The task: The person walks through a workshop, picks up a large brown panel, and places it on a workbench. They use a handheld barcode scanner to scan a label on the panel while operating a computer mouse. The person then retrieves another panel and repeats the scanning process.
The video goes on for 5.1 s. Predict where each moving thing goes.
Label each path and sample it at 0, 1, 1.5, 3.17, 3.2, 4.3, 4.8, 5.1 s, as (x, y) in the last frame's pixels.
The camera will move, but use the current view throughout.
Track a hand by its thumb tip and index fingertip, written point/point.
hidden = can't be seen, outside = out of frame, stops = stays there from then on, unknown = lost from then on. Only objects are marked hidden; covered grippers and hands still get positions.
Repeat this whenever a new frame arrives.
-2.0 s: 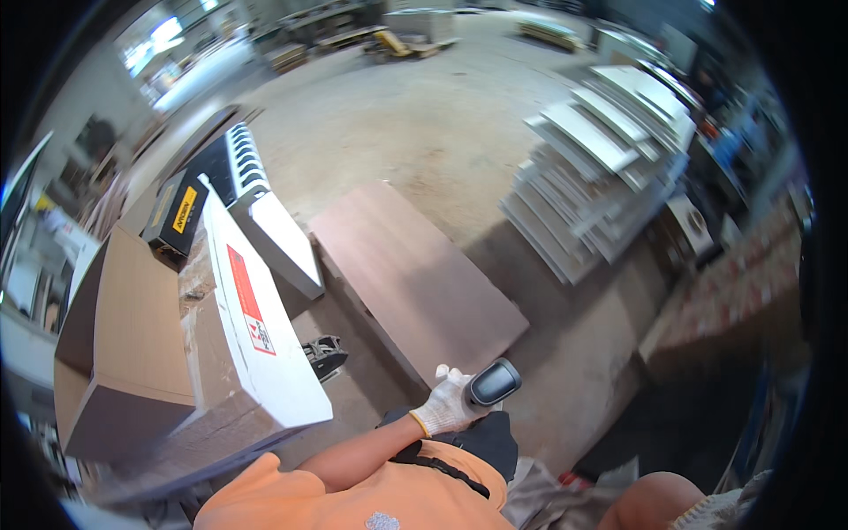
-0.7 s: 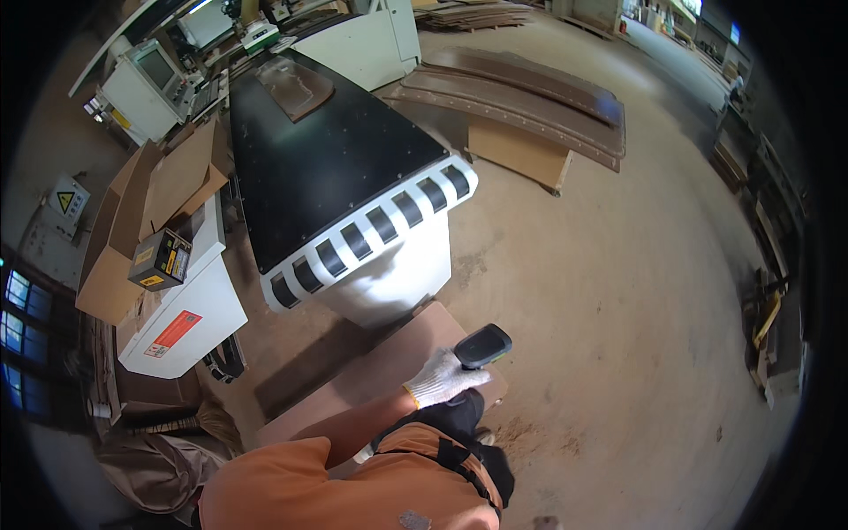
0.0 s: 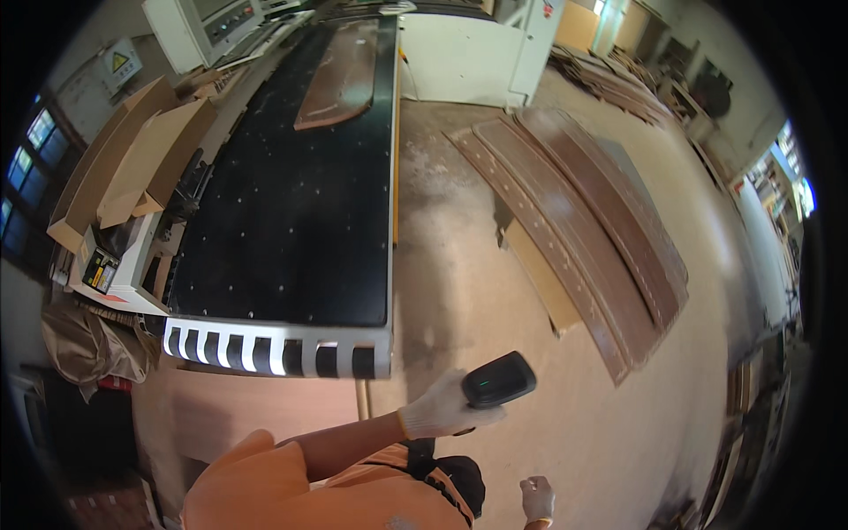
black handheld barcode scanner: (497, 382) (322, 117) (302, 83) (352, 47) stops
black computer mouse: hidden hidden (297, 9) (281, 20) (280, 20) (279, 23) stops
left hand: (497, 413)/(486, 406) (336, 119)/(322, 119) (306, 80)/(297, 87) (271, 35)/(261, 42) (271, 34)/(261, 41) (271, 35)/(262, 42) (272, 37)/(265, 43) (274, 33)/(267, 35)
right hand: (526, 482)/(532, 482) (460, 118)/(462, 117) (393, 62)/(387, 49) (278, 31)/(271, 30) stops

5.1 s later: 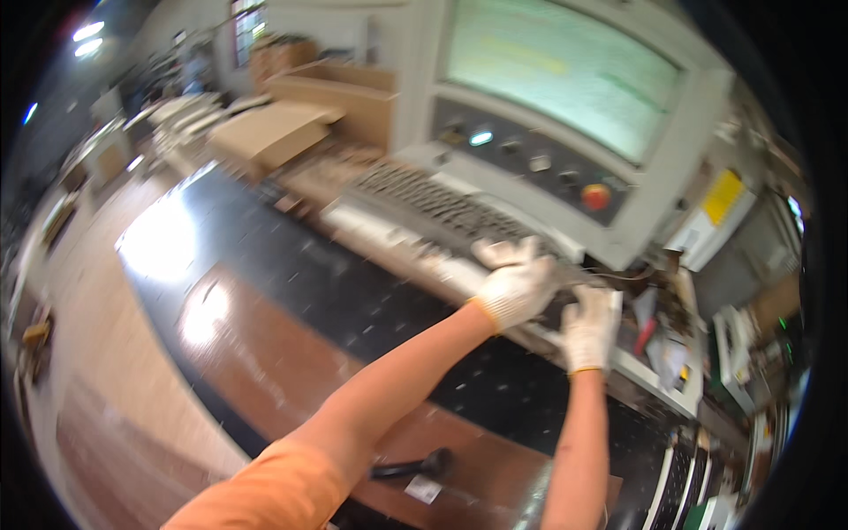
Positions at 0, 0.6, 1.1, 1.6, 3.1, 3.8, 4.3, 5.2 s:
black handheld barcode scanner: (419, 466) (419, 466) (419, 466) (419, 466) (420, 457) (429, 451) stops
long brown panel with white label: (391, 444) (391, 444) (391, 444) (391, 444) (386, 404) (381, 404) (418, 441) (391, 424)
black computer mouse: (572, 299) (576, 301) (574, 298) (575, 298) (589, 318) stops
left hand: (550, 292)/(547, 278) (549, 285)/(539, 260) (547, 285)/(535, 266) (547, 286)/(531, 269) (406, 485)/(383, 445) (422, 466)/(400, 451) (420, 461)/(395, 450) (424, 458)/(398, 446)
right hand: (576, 308)/(581, 290) (574, 309)/(581, 290) (573, 309)/(580, 291) (573, 309)/(579, 291) (520, 445)/(537, 432) stops

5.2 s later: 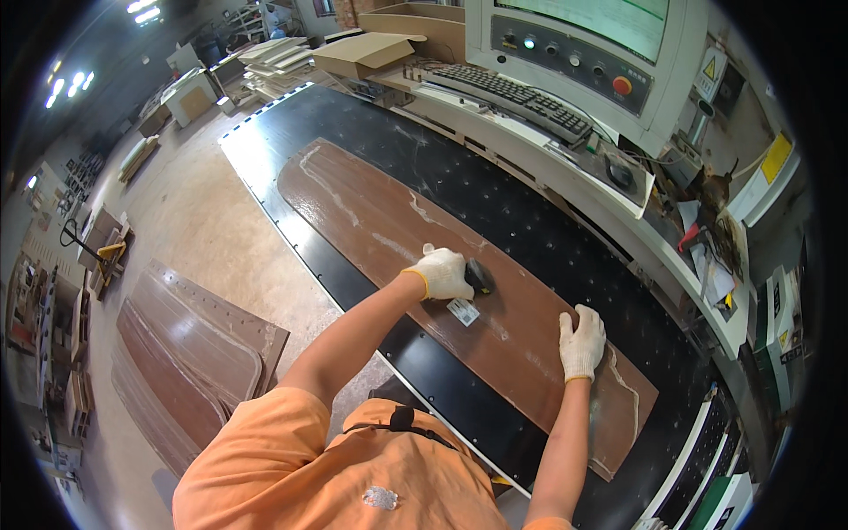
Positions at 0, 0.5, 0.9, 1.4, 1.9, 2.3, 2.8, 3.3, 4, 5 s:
black handheld barcode scanner: (473, 278) (394, 292) (353, 261) (369, 250) (484, 313) (537, 310) (553, 286) (551, 257) (575, 278) (585, 277)
long brown panel with white label: (448, 281) (432, 281) (439, 277) (508, 313) (507, 304) (537, 295) (551, 262) (568, 284) (601, 307) (596, 279)
left hand: (470, 295)/(449, 284) (402, 303)/(398, 296) (363, 267)/(363, 268) (375, 250)/(376, 248) (479, 326)/(478, 326) (544, 329)/(535, 328) (560, 303)/(550, 303) (550, 272)/(542, 272) (578, 292)/(570, 283) (595, 289)/(579, 303)
right hand: (566, 315)/(580, 307) (566, 321)/(581, 311) (524, 361)/(555, 338) (504, 382)/(552, 347) (562, 286)/(582, 280) (583, 273)/(598, 271) (614, 256)/(623, 258) (605, 245)/(612, 238) (625, 260)/(637, 254) (649, 386)/(652, 382)

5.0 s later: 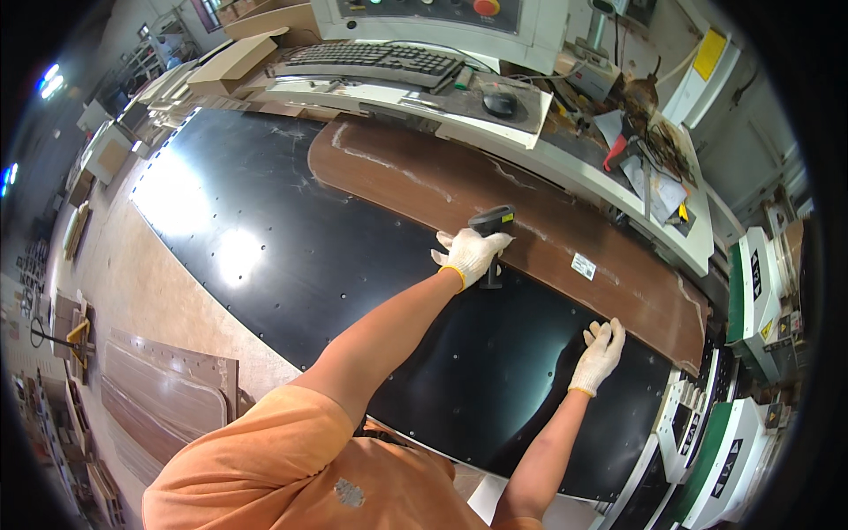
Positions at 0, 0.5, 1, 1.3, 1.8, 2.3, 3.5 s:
black handheld barcode scanner: (492, 229) (491, 229) (494, 227) (494, 227) (493, 227) (494, 229) (400, 304)
long brown panel with white label: (514, 225) (517, 219) (518, 221) (519, 220) (521, 221) (526, 229) (534, 233)
left hand: (511, 238)/(499, 256) (510, 238)/(497, 257) (511, 239)/(498, 256) (509, 237)/(499, 257) (510, 239)/(497, 255) (507, 239)/(499, 249) (464, 394)/(453, 384)
right hand: (608, 326)/(613, 318) (608, 325)/(611, 319) (607, 325)/(610, 320) (606, 325)/(610, 319) (606, 325)/(610, 320) (604, 323)/(610, 319) (451, 482)/(444, 458)

